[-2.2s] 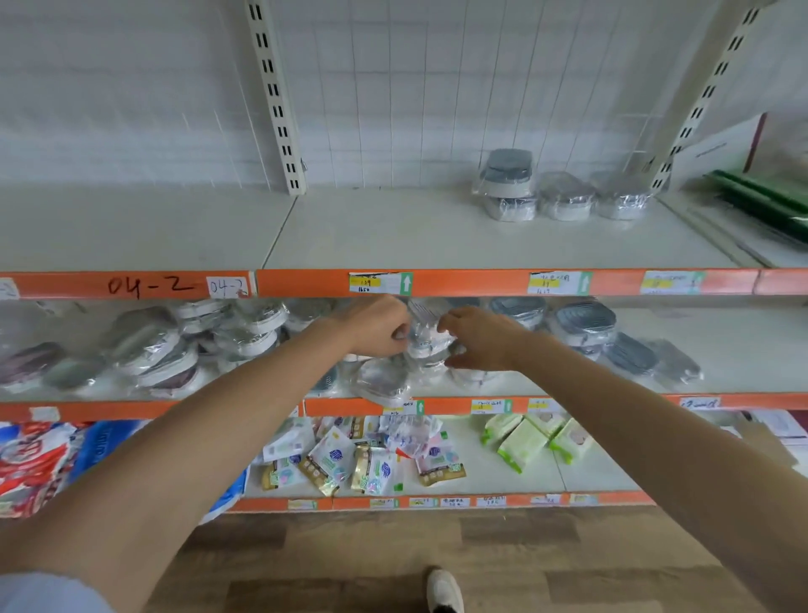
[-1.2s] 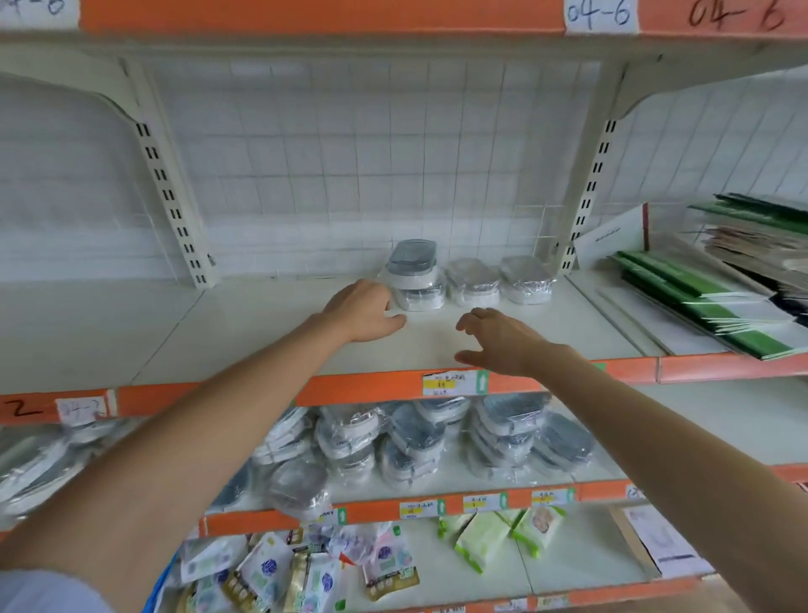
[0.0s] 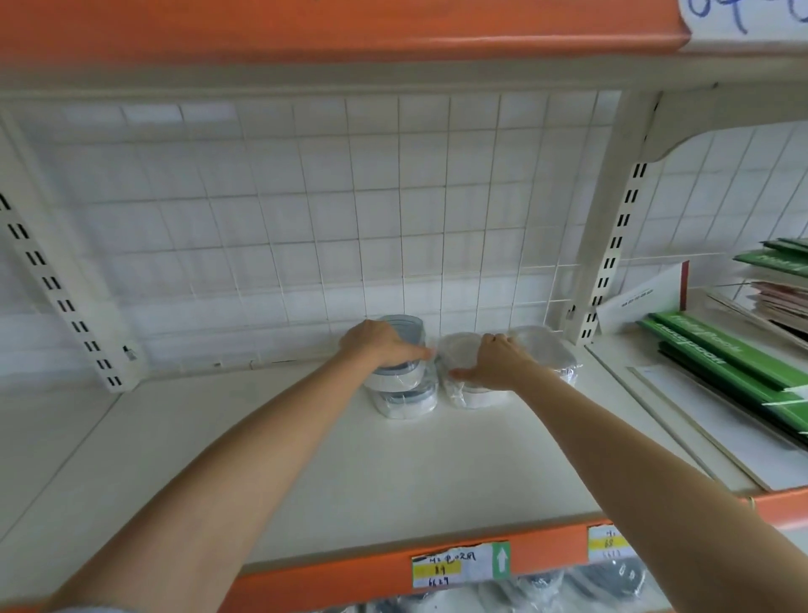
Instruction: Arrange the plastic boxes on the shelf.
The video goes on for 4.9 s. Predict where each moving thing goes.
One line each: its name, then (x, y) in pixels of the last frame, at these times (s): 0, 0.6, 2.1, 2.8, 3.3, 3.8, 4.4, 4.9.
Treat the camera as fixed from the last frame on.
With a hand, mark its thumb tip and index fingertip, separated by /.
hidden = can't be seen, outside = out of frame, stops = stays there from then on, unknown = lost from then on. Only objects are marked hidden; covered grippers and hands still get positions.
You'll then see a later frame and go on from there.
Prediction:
blue-lidded plastic box: (401, 348) (413, 343) outside outside outside outside outside outside
pale pink-lidded plastic box: (467, 369) (474, 399) outside outside outside outside outside outside
left hand: (434, 352)/(382, 346) (427, 374)/(383, 325) outside outside outside outside outside outside
right hand: (441, 373)/(483, 343) (462, 419)/(502, 362) outside outside outside/(255, 610) outside outside outside

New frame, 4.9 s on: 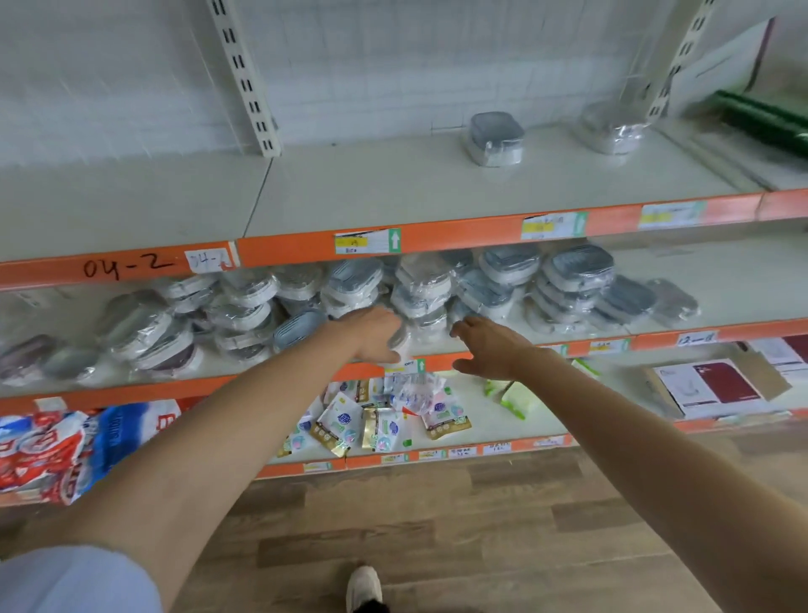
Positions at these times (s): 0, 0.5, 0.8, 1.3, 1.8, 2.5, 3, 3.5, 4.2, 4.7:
blue-lidded plastic box: (495, 138) (495, 138) (495, 138) (498, 143) (494, 146) (527, 158) (565, 196) (593, 284) (686, 343) (690, 329)
pale pink-lidded plastic box: (612, 128) (612, 128) (612, 128) (612, 128) (607, 124) (606, 148) (651, 186) (686, 286) (764, 342) (751, 325)
left hand: (398, 356)/(387, 338) (520, 243)/(502, 225) (518, 142)/(498, 139) (523, 122)/(484, 132) (533, 121)/(487, 135) (561, 165)/(508, 144) (596, 220)/(539, 180) (618, 320)/(573, 262) (714, 373)/(664, 325) (714, 349)/(668, 314)
right hand: (450, 360)/(449, 327) (553, 277)/(552, 244) (569, 189)/(575, 163) (596, 133)/(615, 114) (586, 129)/(641, 99) (597, 159)/(627, 126) (636, 208)/(681, 173) (680, 309)/(719, 263) (763, 360)/(793, 331) (749, 335)/(768, 317)

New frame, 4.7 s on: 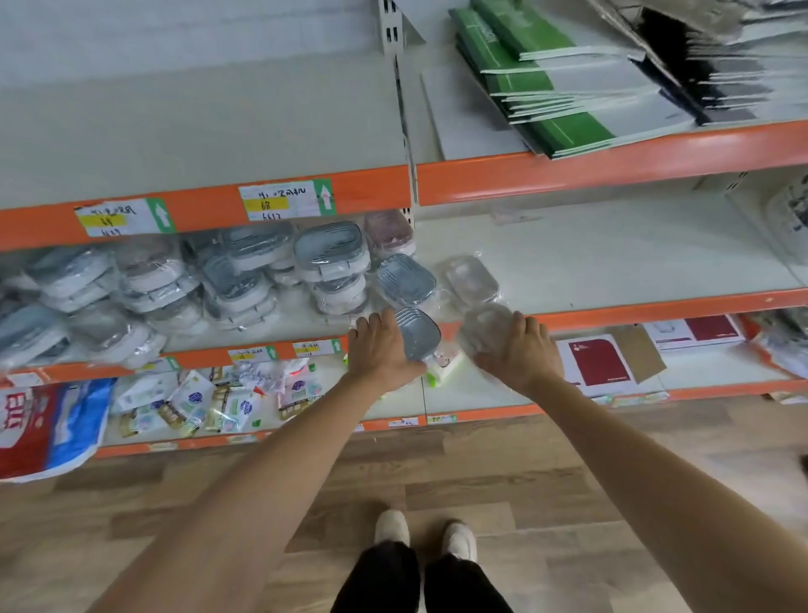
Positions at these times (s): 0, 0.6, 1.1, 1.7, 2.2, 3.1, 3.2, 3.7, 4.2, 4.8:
blue-lidded plastic box: (415, 334) (418, 260) (418, 264) (409, 266) (409, 266) hidden hidden hidden hidden hidden
pale pink-lidded plastic box: (486, 330) (474, 270) (470, 275) (477, 275) (477, 275) hidden hidden hidden hidden hidden
left hand: (427, 361)/(387, 317) (434, 271)/(390, 239) (435, 270)/(402, 243) (382, 334)/(376, 311) (225, 409)/(219, 384) outside outside outside outside outside
right hand: (470, 345)/(513, 319) (463, 283)/(498, 254) (452, 288)/(493, 255) (433, 330)/(438, 303) (284, 389)/(287, 355) outside outside outside outside outside

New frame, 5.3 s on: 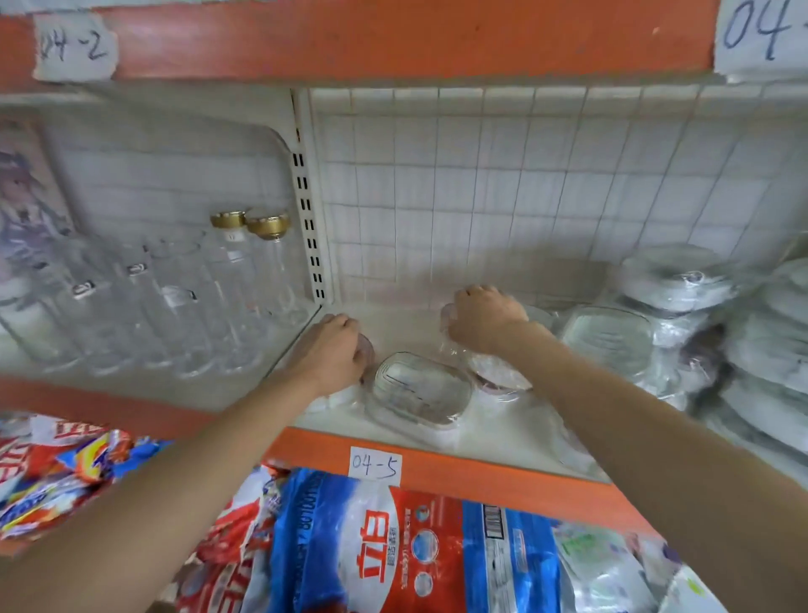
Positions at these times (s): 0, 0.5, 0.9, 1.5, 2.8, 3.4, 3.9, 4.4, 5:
purple-lidded plastic box: (343, 367) (373, 337) (367, 333) (351, 332) (376, 312) (385, 330) (390, 326) (396, 326) (399, 318)
purple-lidded plastic box: (454, 329) (455, 328) (447, 325) (431, 325) (453, 307) (380, 299) stops
left hand: (362, 344)/(354, 334) (378, 315)/(379, 323) (370, 334)/(352, 325) (353, 339)/(330, 331) (366, 322)/(365, 303) (366, 325)/(363, 304) (365, 320)/(358, 313) (375, 321)/(364, 314) (385, 325)/(375, 298)
right hand: (449, 317)/(456, 301) (465, 335)/(465, 333) (461, 329)/(458, 332) (447, 348)/(452, 312) (459, 323)/(473, 304) (372, 303)/(388, 266) (373, 302)/(393, 274) (384, 305)/(405, 281) (468, 308)/(507, 307)

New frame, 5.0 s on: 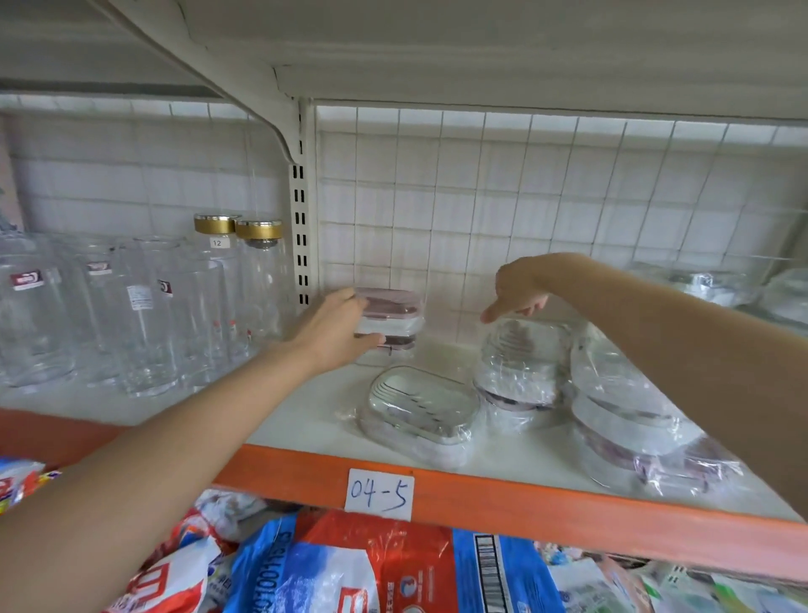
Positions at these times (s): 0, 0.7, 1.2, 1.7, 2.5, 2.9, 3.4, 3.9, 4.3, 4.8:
green-lidded plastic box: (422, 413) (380, 402) (345, 399) stops
green-lidded plastic box: (524, 360) (499, 367) (375, 357) (337, 358) (354, 347) stops
purple-lidded plastic box: (518, 409) (518, 409) (518, 409) (518, 409) (525, 393) (507, 394) (501, 389) (479, 300) (387, 285) (383, 287)
green-lidded square plastic box: (625, 373) (625, 373) (625, 373) (625, 373) (625, 373) (633, 363) (630, 364) (589, 321) (520, 317) (480, 356)
left hand: (386, 335)/(374, 309) (382, 426)/(370, 351) (343, 407)/(336, 370) (324, 380)/(287, 328) (550, 400)/(495, 361) (499, 400)/(477, 394) (512, 401)/(471, 384) (495, 313)/(456, 288) (398, 293)/(373, 266) (372, 290)/(382, 258)
right hand: (477, 317)/(519, 316) (462, 369)/(489, 348) (381, 368)/(405, 342) (343, 371)/(355, 338) (587, 315)/(575, 305) (614, 318)/(619, 332) (696, 351)/(572, 311) (626, 345)/(583, 277) (527, 331)/(515, 287) (485, 365)/(489, 342)

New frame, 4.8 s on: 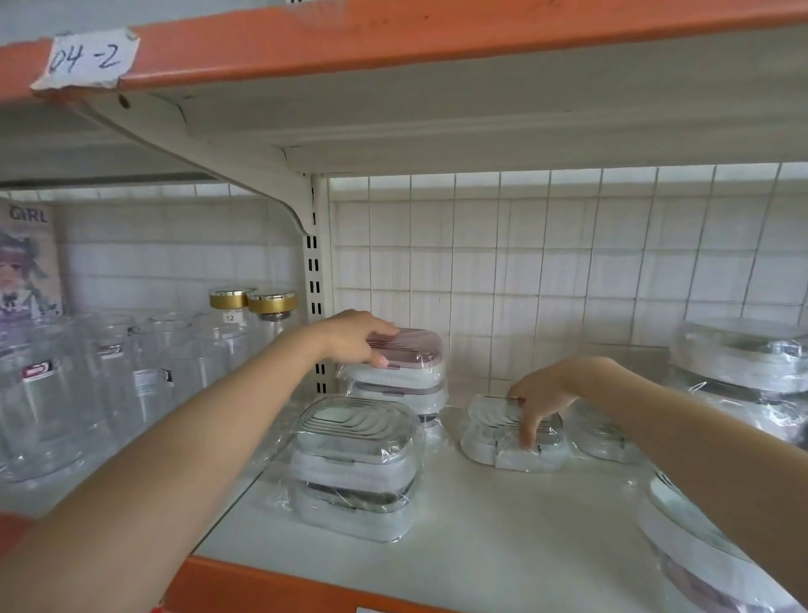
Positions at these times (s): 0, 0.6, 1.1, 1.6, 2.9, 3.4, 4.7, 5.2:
green-lidded square plastic box: (707, 537) (707, 537) (707, 537) (742, 514) (519, 400) (512, 398) (541, 421) (541, 421)
green-lidded plastic box: (739, 355) (739, 355) (739, 355) (739, 355) (735, 351) (738, 350) (511, 366) (514, 370)
left hand: (386, 362)/(397, 325) (398, 355)/(406, 326) (612, 449)/(573, 453) outside/(706, 517) (536, 409)/(512, 385) (504, 403)/(499, 381) (513, 419)/(504, 404) outside/(690, 516)
right hand: (518, 447)/(522, 415) (521, 431)/(508, 380) (712, 437)/(670, 414) outside/(764, 370) (797, 395)/(694, 321) (786, 390)/(694, 317) (502, 391)/(511, 339) (688, 386)/(667, 330)

